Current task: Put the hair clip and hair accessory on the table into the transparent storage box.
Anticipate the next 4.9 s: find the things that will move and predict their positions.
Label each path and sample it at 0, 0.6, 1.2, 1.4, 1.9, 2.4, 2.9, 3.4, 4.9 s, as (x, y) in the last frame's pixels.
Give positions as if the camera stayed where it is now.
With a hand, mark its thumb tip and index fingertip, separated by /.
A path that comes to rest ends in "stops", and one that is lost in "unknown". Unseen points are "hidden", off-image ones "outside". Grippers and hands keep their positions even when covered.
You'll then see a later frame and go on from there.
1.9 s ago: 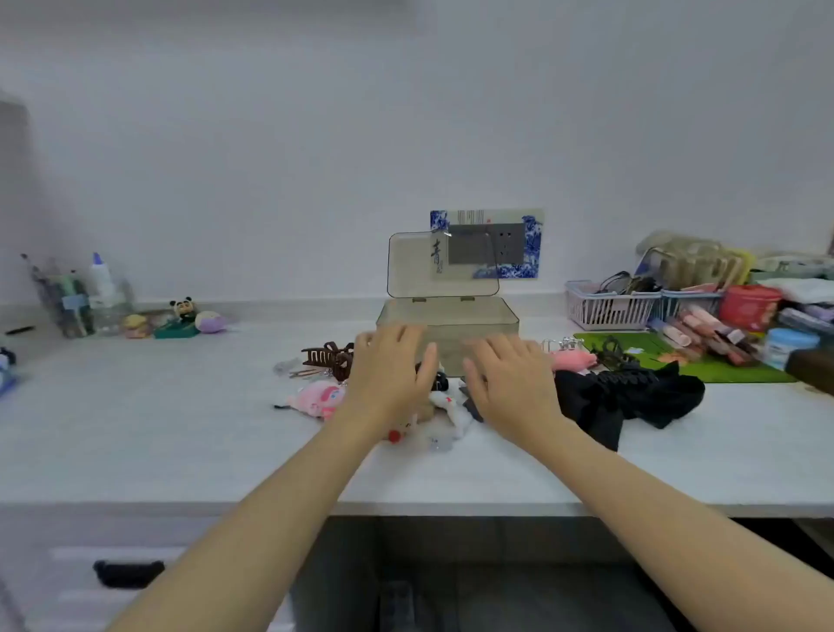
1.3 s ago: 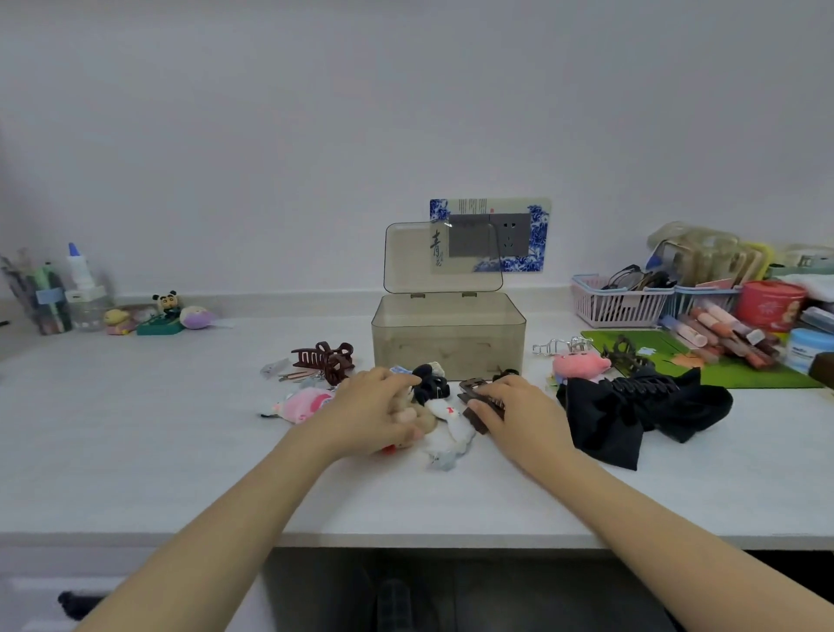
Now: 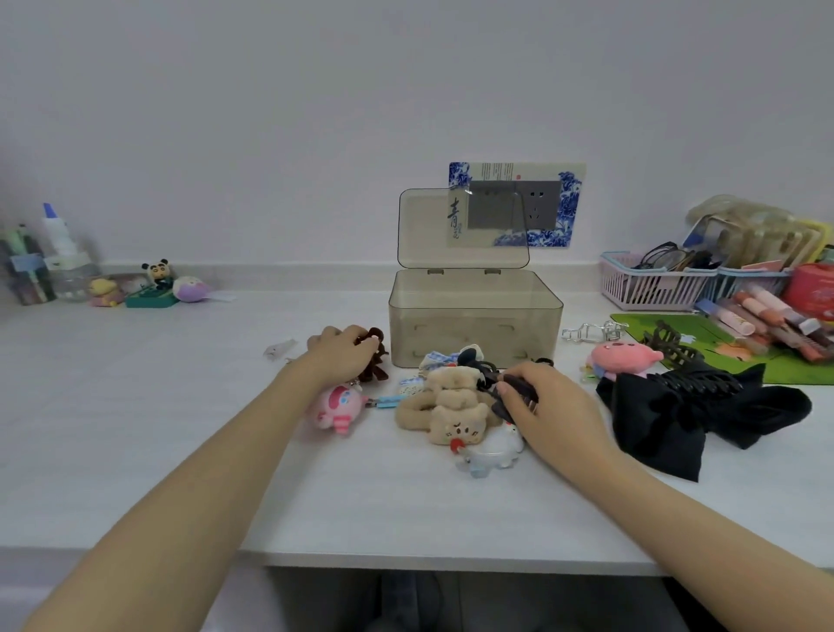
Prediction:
silver metal claw clip: (593, 332) (593, 332) (613, 327) (613, 335) (613, 354) (605, 365) (611, 363) (613, 360) (444, 283)
olive-brown bow-shaped claw clip: (671, 344) (671, 344) (652, 347) (662, 353) (665, 366) (668, 383) (674, 379) (674, 383) (503, 266)
maroon bow-shaped claw clip: (371, 354) (398, 357) (381, 370) stops
rectangular checkered claw clip: (513, 396) (530, 414) stops
left hand: (375, 338)/(369, 338) (410, 340)/(397, 344) (630, 325)/(626, 320) (630, 322)/(622, 324) (613, 342)/(616, 356) (636, 334)/(618, 340) (646, 362)/(624, 342) (635, 364)/(620, 358) (459, 259)/(454, 263)
right hand: (503, 379)/(502, 379) (519, 367)/(512, 354) (650, 319)/(638, 311) (659, 320)/(645, 316) (671, 339)/(637, 335) (673, 341)/(649, 338) (651, 352)/(647, 335) (647, 368)/(659, 373) (493, 245)/(503, 249)

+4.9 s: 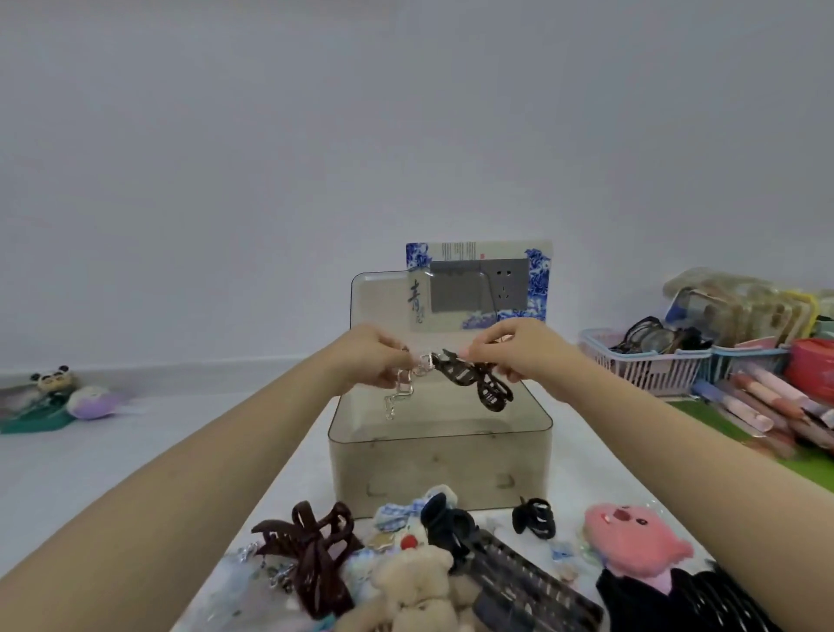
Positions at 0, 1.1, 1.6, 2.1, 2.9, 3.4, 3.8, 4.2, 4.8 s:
silver metal claw clip: (405, 382) (377, 431) (370, 427) hidden hidden hidden hidden hidden hidden
olive-brown bow-shaped claw clip: (472, 377) (423, 436) (394, 433) (389, 433) stops
maroon bow-shaped claw clip: (313, 550) (313, 550) (313, 550) (313, 550) (313, 550) (325, 556) (308, 556) (308, 536) (377, 396)
rectangular checkered claw clip: (528, 586) (528, 586) (528, 586) (528, 586) (539, 606) (505, 517) (462, 517) (466, 514) (499, 386)
left hand: (418, 364)/(413, 368) (400, 410)/(400, 402) (381, 399)/(391, 398) (389, 420)/(384, 414) (436, 513)/(447, 506) (341, 539)/(368, 517) (337, 522)/(356, 507) (335, 498)/(341, 501) (388, 351)/(378, 364)
right hand: (456, 351)/(470, 354) (423, 425)/(423, 396) (388, 422)/(398, 408) (387, 420)/(395, 396) (455, 578)/(461, 552) (487, 464)/(457, 473) (446, 470)/(423, 486) (405, 528)/(420, 488) (467, 353)/(470, 359)

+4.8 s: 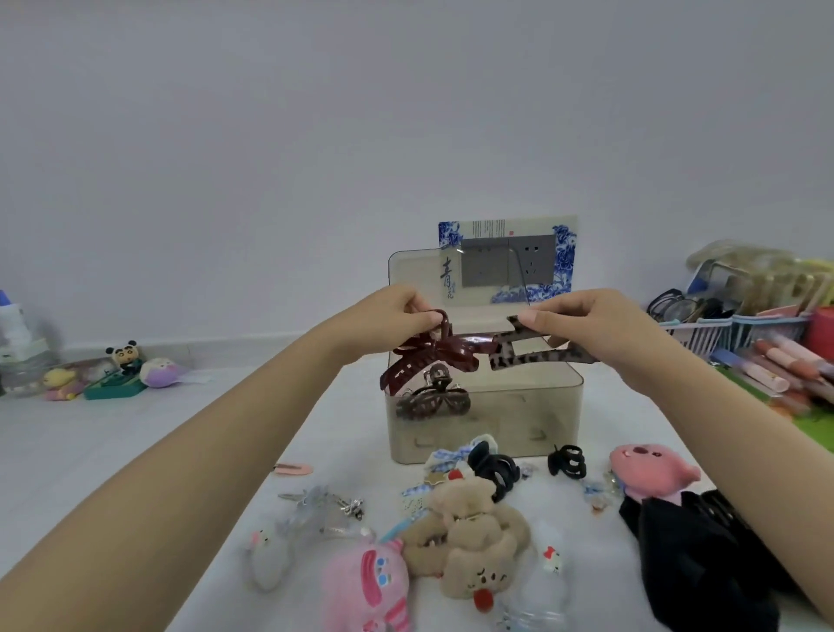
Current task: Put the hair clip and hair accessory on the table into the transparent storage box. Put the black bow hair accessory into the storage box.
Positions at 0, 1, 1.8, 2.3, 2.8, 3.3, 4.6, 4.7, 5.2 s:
maroon bow-shaped claw clip: (433, 353) (441, 399) (429, 394) (420, 390) (412, 402) (433, 385) (433, 393) stops
rectangular checkered claw clip: (537, 347) (504, 353) (499, 394) (451, 403) (441, 420) (438, 424) stops
large black fabric bow clip: (706, 558) (706, 558) (706, 558) (706, 558) (706, 558) (706, 558) (706, 558) (706, 558) (692, 547)
left hand: (441, 314)/(433, 325) (444, 393)/(453, 377) (442, 396)/(457, 373) (439, 355)/(444, 370) (428, 392)/(429, 392) (425, 399)/(425, 398) (629, 477)/(622, 456) (675, 511)/(655, 461) (699, 539)/(677, 522)
right hand: (516, 312)/(517, 318) (488, 338)/(490, 320) (493, 380)/(476, 359) (453, 389)/(440, 378) (444, 396)/(441, 389) (444, 400)/(458, 397) (644, 448)/(635, 447) (677, 462)/(673, 450) (730, 513)/(701, 499)

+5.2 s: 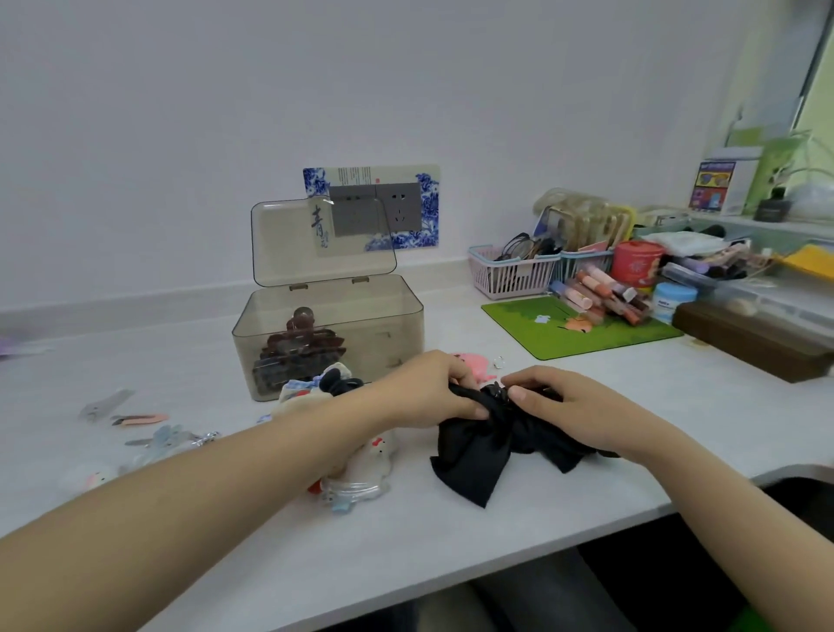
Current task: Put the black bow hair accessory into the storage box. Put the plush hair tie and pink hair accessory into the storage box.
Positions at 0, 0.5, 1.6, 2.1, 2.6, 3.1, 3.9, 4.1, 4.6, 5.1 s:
large black fabric bow clip: (508, 430) (451, 371) (361, 261) (360, 268) (369, 316) (372, 326) (356, 310) stops
beige plush bear hair clip: (302, 405) (302, 405) (302, 405) (302, 405) (302, 405) (302, 405) (302, 405) (316, 440) (324, 432) (360, 348)
left hand: (488, 413)/(477, 405) (434, 334)/(433, 338) (346, 249)/(355, 227) (344, 251)/(355, 245) (351, 312)/(350, 301) (355, 319)/(357, 320) (310, 377)/(316, 347) (314, 450)/(332, 392) (326, 461)/(344, 392) (360, 374)/(367, 327)
right hand: (508, 389)/(496, 385) (457, 341)/(443, 328) (360, 216)/(346, 243) (354, 241)/(350, 247) (359, 304)/(352, 279) (366, 321)/(354, 294) (314, 392)/(304, 382) (327, 411)/(311, 397) (342, 401)/(322, 389) (436, 360)/(431, 332)

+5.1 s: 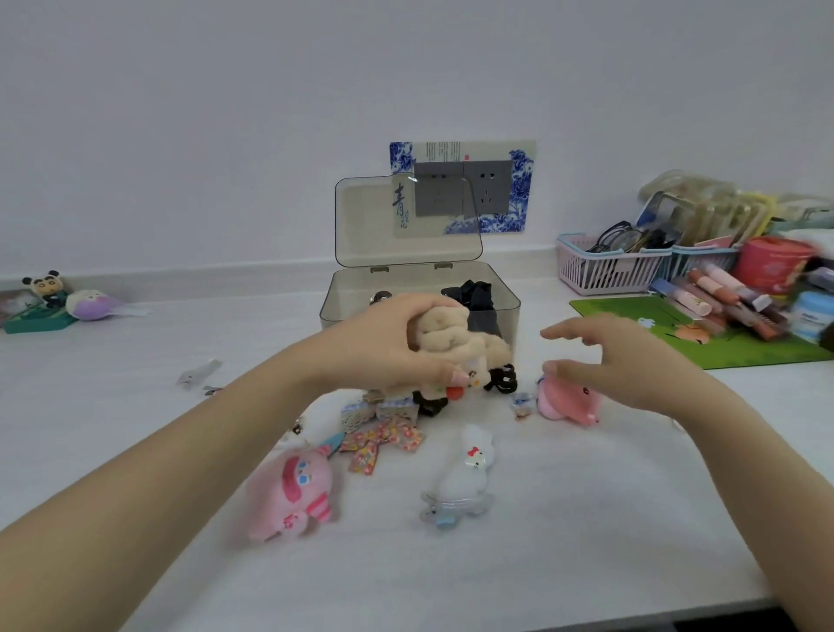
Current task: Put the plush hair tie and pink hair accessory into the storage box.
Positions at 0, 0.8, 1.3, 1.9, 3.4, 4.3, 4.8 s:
beige plush bear hair clip: (456, 345) (461, 220) (458, 309) (465, 334) hidden (462, 316) (462, 316)
coral-pink plush beaver hair accessory: (568, 397) (567, 271) (494, 231) (480, 244) (466, 330) (461, 349) (461, 349)
left hand: (465, 379)/(471, 324) (487, 227)/(483, 202) (461, 315)/(473, 293) (480, 332)/(477, 311) (406, 307)/(449, 323) (411, 276)/(438, 286) (328, 486)/(350, 444)
right hand: (541, 367)/(533, 333) (542, 286)/(543, 243) (476, 221)/(486, 225) (458, 226)/(468, 252) (462, 310)/(453, 317) (437, 290)/(429, 291) (358, 459)/(348, 433)

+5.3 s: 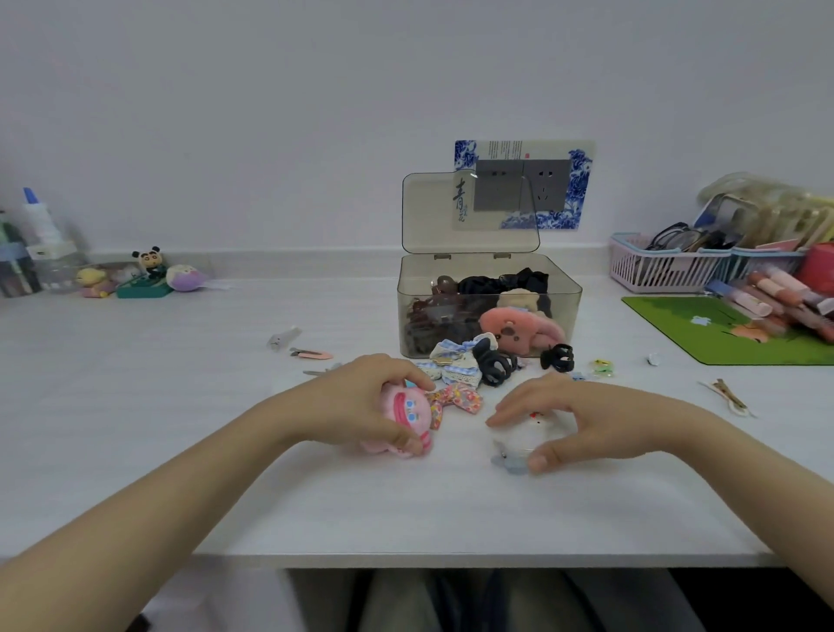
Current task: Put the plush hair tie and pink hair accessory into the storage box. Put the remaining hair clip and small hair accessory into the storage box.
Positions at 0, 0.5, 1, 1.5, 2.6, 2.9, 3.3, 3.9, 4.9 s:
pink blue-eyed plush monster clip: (403, 417) (424, 389) (416, 354) (450, 284) (489, 278) (483, 277) (480, 299) stops
white plush clip with red bow: (534, 430) (527, 413) (529, 383) (509, 275) (517, 267) (516, 270) (522, 274) (548, 304) (542, 289)
clear hair clip with blue star: (513, 460) (492, 424) stops
left hand: (426, 445)/(442, 386) (454, 416)/(451, 358) (451, 349)/(440, 317) (460, 274)/(456, 259) (497, 278)/(489, 261) (491, 273)/(484, 263) (498, 290)/(490, 289) (505, 279)/(504, 278) (454, 378)/(458, 346)
right hand: (519, 463)/(484, 424) (497, 429)/(485, 386) (532, 378)/(515, 367) (519, 273)/(503, 265) (521, 263)/(510, 252) (523, 265)/(509, 256) (525, 269)/(512, 259) (541, 274)/(537, 276) (454, 361)/(452, 332)

